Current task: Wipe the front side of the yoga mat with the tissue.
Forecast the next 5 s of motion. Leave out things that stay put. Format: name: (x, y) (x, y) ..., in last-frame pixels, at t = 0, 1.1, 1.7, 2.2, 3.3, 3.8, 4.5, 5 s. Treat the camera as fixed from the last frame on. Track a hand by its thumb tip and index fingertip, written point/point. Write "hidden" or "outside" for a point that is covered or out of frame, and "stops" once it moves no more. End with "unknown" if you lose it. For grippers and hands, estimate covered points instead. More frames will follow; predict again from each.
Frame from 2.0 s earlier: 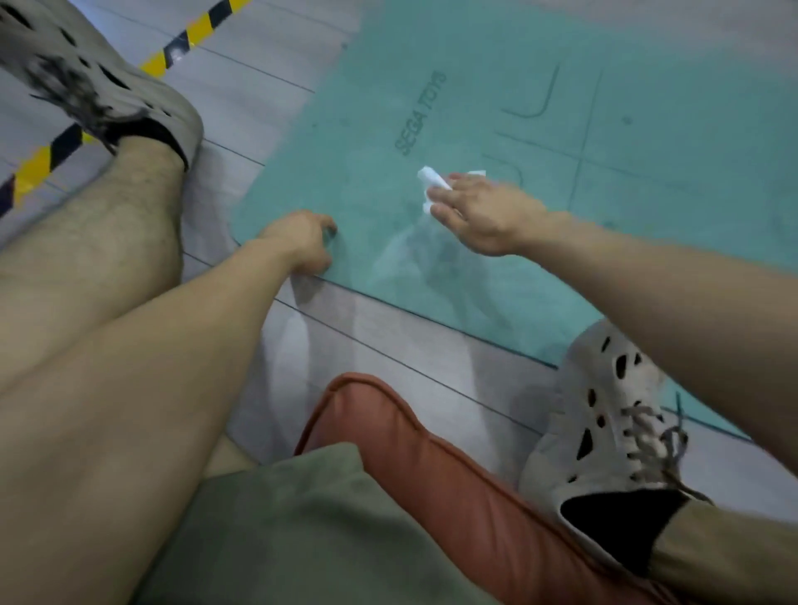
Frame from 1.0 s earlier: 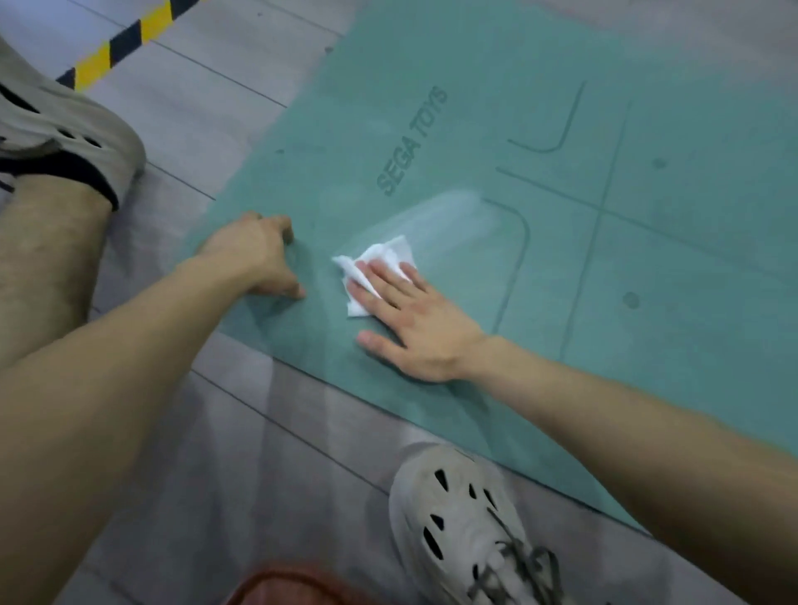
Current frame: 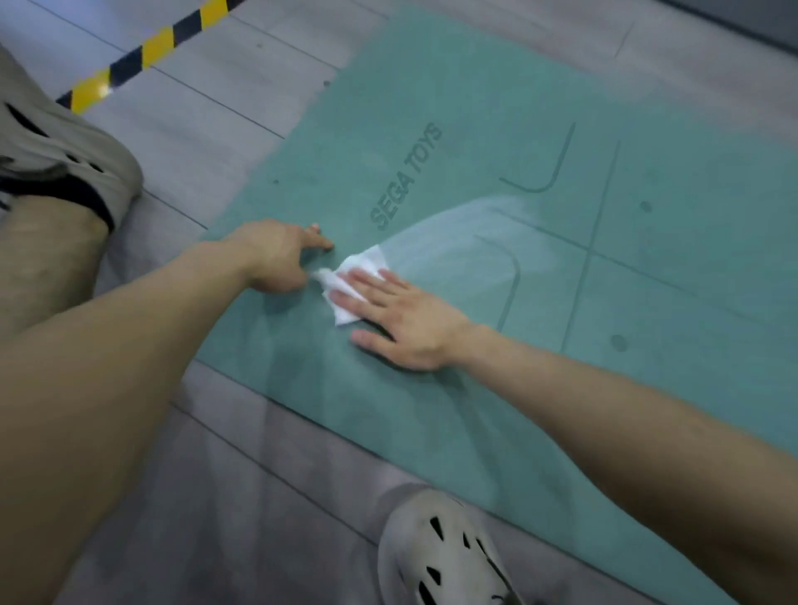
white tissue: (354, 282) (398, 177) (294, 215) (264, 230) (262, 174) (321, 137) (289, 211) (290, 267)
left hand: (305, 279)/(334, 238) (275, 324)/(263, 244) (261, 362)/(259, 249) (263, 357)/(258, 255) (260, 358)/(264, 250) (257, 361)/(266, 256) (252, 354)/(266, 291) (237, 356)/(254, 303)
right hand: (355, 329)/(340, 282) (346, 210)/(378, 174) (287, 265)/(282, 221) (265, 267)/(253, 235) (270, 208)/(260, 176) (294, 170)/(307, 138) (292, 249)/(277, 215) (273, 308)/(273, 268)

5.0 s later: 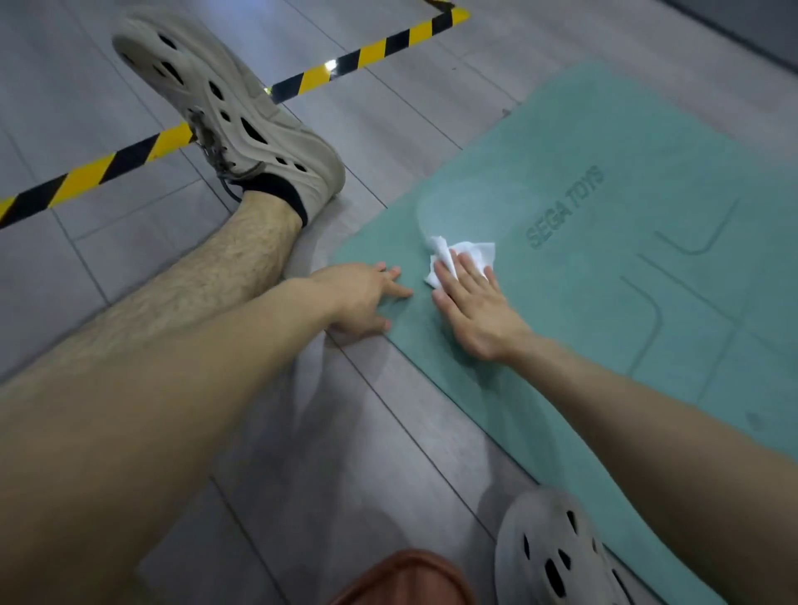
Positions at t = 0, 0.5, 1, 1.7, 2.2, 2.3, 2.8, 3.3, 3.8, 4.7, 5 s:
white tissue: (459, 259) (435, 194) (461, 303) (435, 295) (401, 250) (424, 295) (395, 265) (423, 281) (396, 272) (370, 241) (378, 251)
left hand: (393, 321)/(413, 281) (376, 323)/(397, 292) (397, 325)/(393, 302) (363, 302)/(375, 278) (348, 300)/(359, 270) (352, 299)/(358, 274) (340, 280)/(351, 262) (382, 306)/(429, 296) (398, 284)/(396, 281) (369, 255)/(368, 241) (373, 265)/(387, 250)
right hand: (437, 289)/(439, 256) (411, 220)/(418, 193) (437, 346)/(441, 295) (412, 343)/(413, 294) (382, 291)/(382, 250) (414, 343)/(406, 296) (413, 303)/(390, 253) (458, 318)/(464, 281) (452, 314)/(468, 277) stops

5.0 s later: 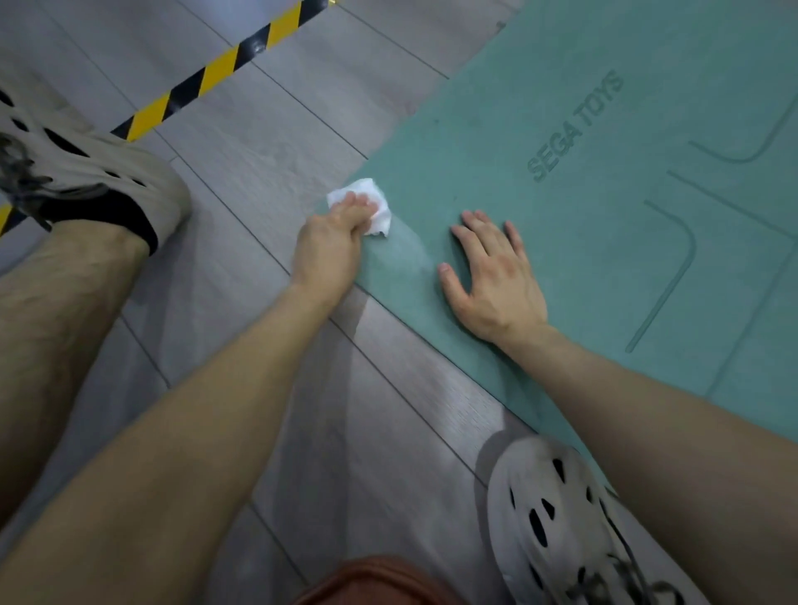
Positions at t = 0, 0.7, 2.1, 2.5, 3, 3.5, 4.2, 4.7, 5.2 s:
white tissue: (362, 206) (337, 221) (458, 223) (519, 240) (475, 219) (460, 181) (443, 277) (350, 237) (418, 277)
left hand: (358, 222)/(373, 204) (325, 245)/(340, 220) (434, 246)/(466, 225) (494, 264)/(522, 240) (452, 247)/(488, 228) (431, 213)/(462, 188) (409, 308)/(453, 279) (330, 271)/(358, 242) (397, 314)/(430, 288)
right hand: (448, 261)/(464, 224) (459, 256)/(465, 224) (541, 271)/(553, 226) (553, 275)/(557, 229) (554, 271)/(557, 227) (581, 266)/(582, 229) (583, 274)/(592, 235) (554, 301)/(587, 253) (564, 301)/(590, 259)

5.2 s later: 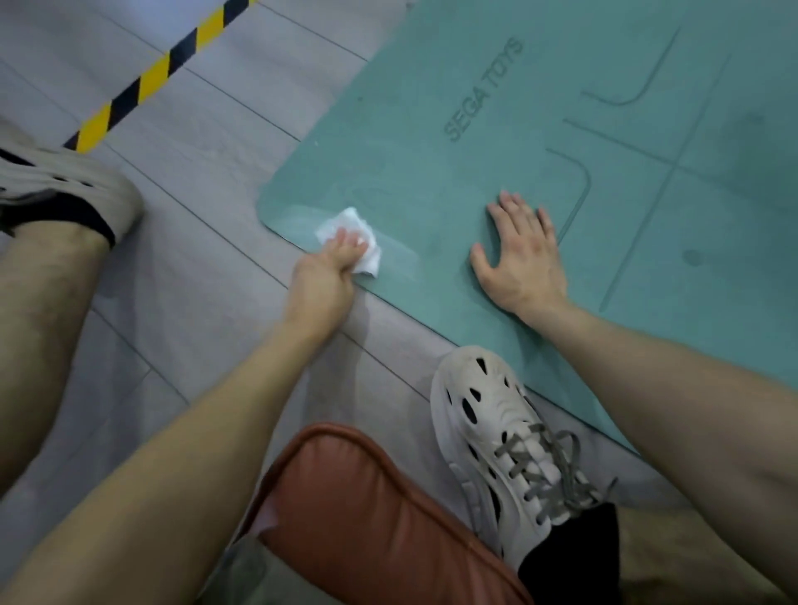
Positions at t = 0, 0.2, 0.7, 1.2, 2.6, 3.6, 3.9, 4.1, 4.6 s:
white tissue: (352, 240) (385, 260) (390, 187) (389, 171) (416, 207) (433, 268) (411, 281) (512, 298) (473, 248)
left hand: (338, 275)/(365, 249) (357, 281)/(397, 265) (376, 179)/(385, 176) (385, 160)/(385, 156) (300, 261)/(310, 251) (309, 284)/(315, 275) (321, 290)/(333, 271) (363, 272)/(378, 256) (363, 270)/(381, 257)
right hand: (480, 243)/(499, 204) (471, 243)/(489, 207) (487, 221)/(480, 192) (396, 183)/(410, 192) (429, 241)/(393, 216) (469, 287)/(414, 277) (462, 296)/(397, 293) (567, 321)/(499, 305) (509, 276)/(456, 256)

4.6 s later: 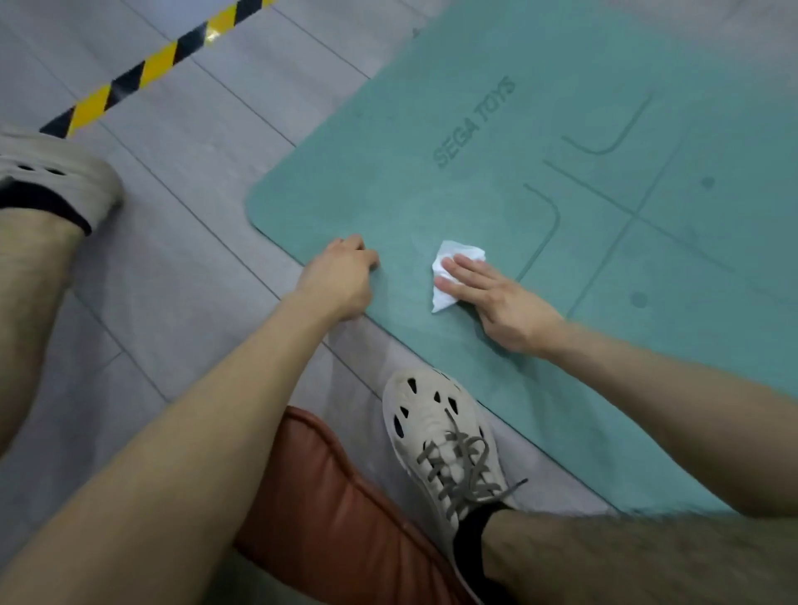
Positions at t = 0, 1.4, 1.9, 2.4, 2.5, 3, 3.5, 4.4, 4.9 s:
white tissue: (456, 272) (567, 205) (625, 273) (478, 320) (495, 347) (514, 371) (588, 434) (620, 457) (649, 459)
left hand: (351, 280)/(370, 268) (478, 230)/(523, 165) (483, 232)/(514, 172) (443, 322)/(509, 277) (421, 323)/(503, 279) (417, 340)/(492, 291) (497, 363)/(521, 305) (506, 409)/(577, 336) (506, 406)/(576, 335)
right hand: (486, 302)/(440, 277) (571, 219)/(569, 216) (618, 237)/(642, 301) (450, 320)/(450, 312) (486, 349)/(486, 341) (501, 388)/(502, 364) (579, 446)/(584, 421) (611, 461)/(612, 440) (637, 476)/(638, 446)

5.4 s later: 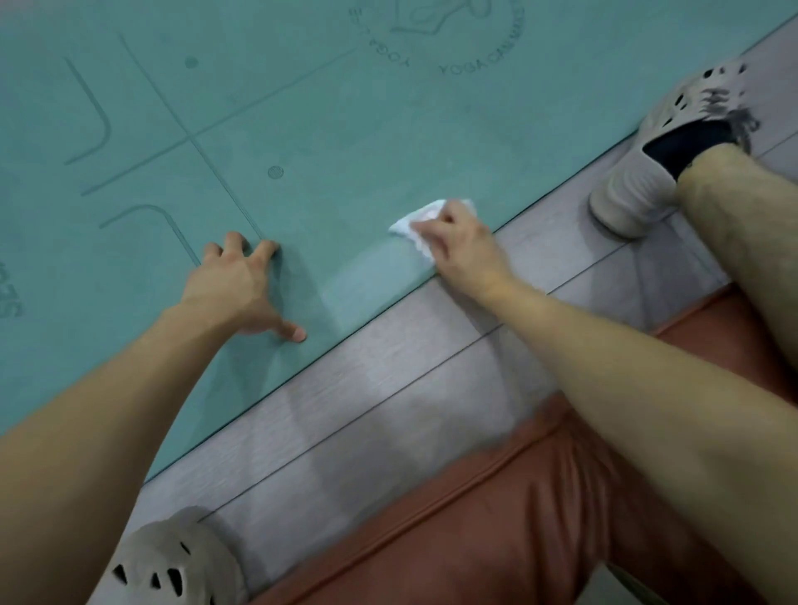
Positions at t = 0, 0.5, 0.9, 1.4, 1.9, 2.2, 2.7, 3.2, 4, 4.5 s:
white tissue: (430, 225) (369, 239) (296, 292) (298, 258) (257, 242) (434, 142) (441, 130) (394, 119) (382, 104) (363, 87)
left hand: (317, 342)/(277, 244) (305, 347)/(284, 240) (267, 330)/(283, 239) (242, 294)/(255, 174) (238, 290)/(236, 190) (238, 286)/(235, 178) (236, 283)/(232, 177) (220, 277)/(212, 165) (210, 252)/(185, 159) (209, 239)/(152, 151)
right hand: (433, 236)/(419, 225) (362, 247)/(358, 247) (300, 319)/(285, 310) (285, 277)/(281, 264) (253, 259)/(247, 248) (418, 144)/(419, 140) (430, 129)/(436, 125) (381, 120)/(379, 113) (369, 104)/(382, 108) (354, 87)/(359, 77)

